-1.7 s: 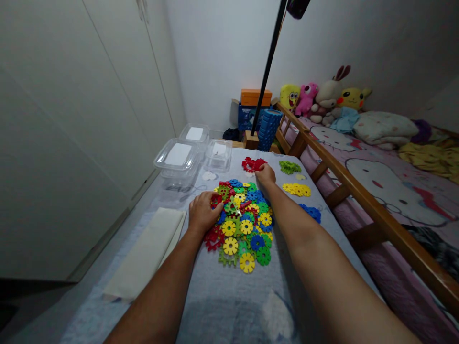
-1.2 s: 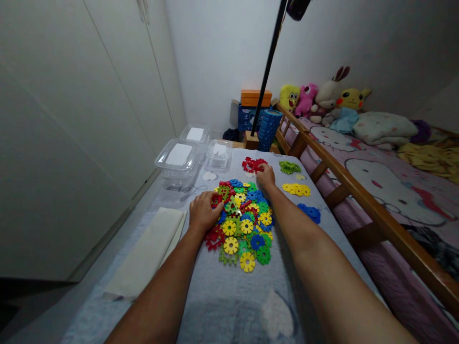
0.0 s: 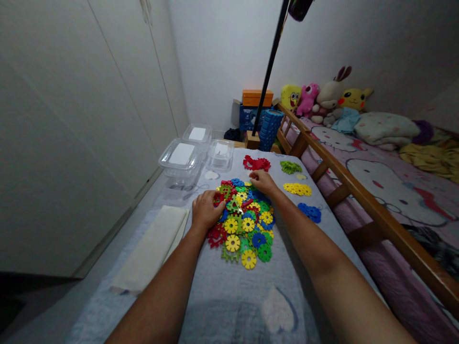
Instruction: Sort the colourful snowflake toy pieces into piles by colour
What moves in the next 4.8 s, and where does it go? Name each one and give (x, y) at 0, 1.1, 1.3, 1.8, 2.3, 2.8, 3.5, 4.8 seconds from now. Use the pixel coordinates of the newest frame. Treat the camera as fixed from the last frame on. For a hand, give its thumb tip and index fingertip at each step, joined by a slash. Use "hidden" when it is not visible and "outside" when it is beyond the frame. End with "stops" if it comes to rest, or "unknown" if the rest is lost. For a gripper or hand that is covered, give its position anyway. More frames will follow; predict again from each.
yellow snowflake piece: (248, 183) (288, 185) (295, 185) hidden hidden hidden hidden hidden
blue snowflake piece: (236, 181) (236, 181) (236, 181) (236, 181) (234, 180) (238, 183) (308, 210) hidden

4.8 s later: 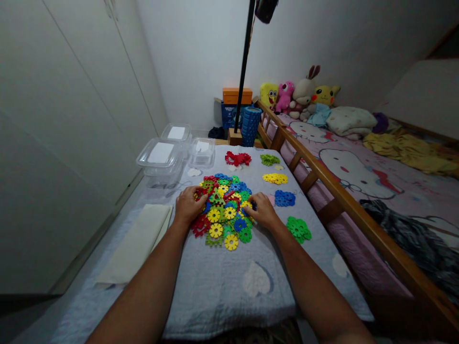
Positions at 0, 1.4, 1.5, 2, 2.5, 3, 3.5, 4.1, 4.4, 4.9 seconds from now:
yellow snowflake piece: (247, 205) (282, 177) (282, 177) hidden hidden hidden hidden hidden hidden hidden
blue snowflake piece: hidden (247, 211) (247, 211) (247, 211) (247, 210) (268, 195) (292, 198) (291, 199) hidden hidden
right hand: (245, 208)/(247, 204) (284, 178)/(284, 174) (284, 178)/(283, 174) (274, 184)/(272, 181) (248, 215)/(247, 209) (272, 196)/(272, 196) (295, 199)/(296, 197) (299, 202)/(298, 201) (281, 196)/(280, 195) (248, 212)/(247, 204)

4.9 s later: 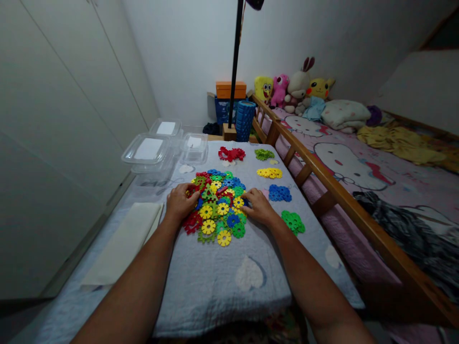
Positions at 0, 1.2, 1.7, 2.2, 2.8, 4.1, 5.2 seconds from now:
yellow snowflake piece: (239, 202) (252, 183) (273, 174) (273, 174) hidden hidden hidden
blue snowflake piece: hidden (244, 204) (244, 204) (244, 204) (244, 203) (275, 189) hidden
right hand: (241, 208)/(240, 200) (256, 182)/(253, 185) (276, 172)/(275, 173) (275, 171)/(274, 171) (245, 208)/(246, 202) (277, 187)/(276, 186) (241, 200)/(238, 199)

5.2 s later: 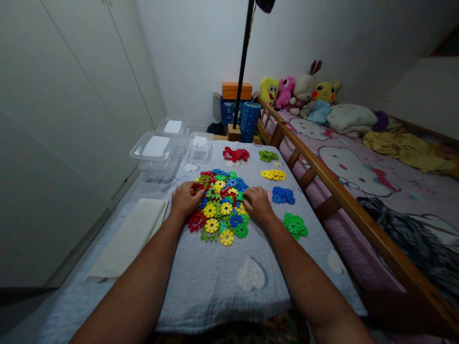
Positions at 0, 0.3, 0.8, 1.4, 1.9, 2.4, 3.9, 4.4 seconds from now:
green snowflake piece: (240, 195) (240, 195) (242, 197) (281, 206) (299, 221) hidden hidden hidden
green snowflake piece: hidden hidden hidden hidden hidden hidden (268, 208) (289, 221)
right hand: (244, 200)/(242, 199) (244, 199)/(242, 201) (248, 196)/(245, 199) (285, 201)/(284, 199) (302, 218)/(301, 218) (290, 208)/(287, 208) (269, 205)/(269, 205) (290, 222)/(289, 223)

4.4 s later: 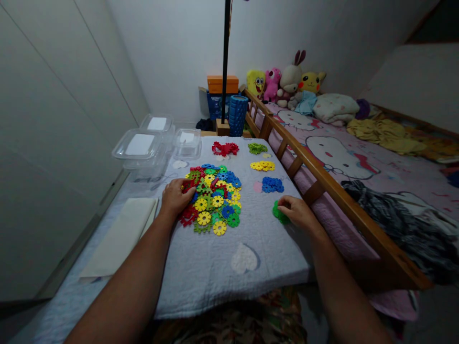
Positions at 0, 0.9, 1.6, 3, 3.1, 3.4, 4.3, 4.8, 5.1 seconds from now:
blue snowflake piece: (227, 211) (228, 211) (249, 191) hidden hidden hidden hidden hidden hidden
blue snowflake piece: hidden hidden hidden hidden hidden (238, 183) (268, 174) (282, 181) (282, 182)
right hand: (279, 208)/(279, 209) (226, 213)/(227, 206) (249, 189)/(250, 187) (264, 177)/(260, 176) (260, 177)/(256, 177) (238, 187)/(238, 180) (268, 174)/(269, 173) (282, 179)/(284, 179) (282, 181)/(283, 179)

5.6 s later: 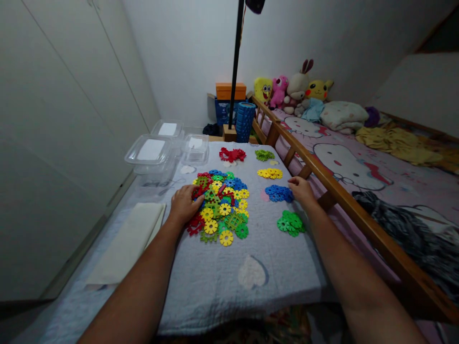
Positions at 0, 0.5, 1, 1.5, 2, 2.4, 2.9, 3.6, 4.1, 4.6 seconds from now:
blue snowflake piece: (242, 186) (243, 186) (246, 187) (281, 191) (282, 191) hidden hidden hidden hidden hidden
yellow snowflake piece: (245, 193) (245, 193) (245, 193) (245, 193) (245, 193) (245, 193) (244, 198) (257, 186) (279, 173) (278, 174)
right hand: (289, 185)/(287, 183) (246, 188)/(244, 181) (249, 188)/(250, 187) (283, 191)/(283, 191) (285, 192)/(282, 192) (268, 192)/(266, 193) (247, 200)/(246, 198) (259, 185)/(260, 184) (282, 175)/(283, 173) (282, 176)/(282, 173)

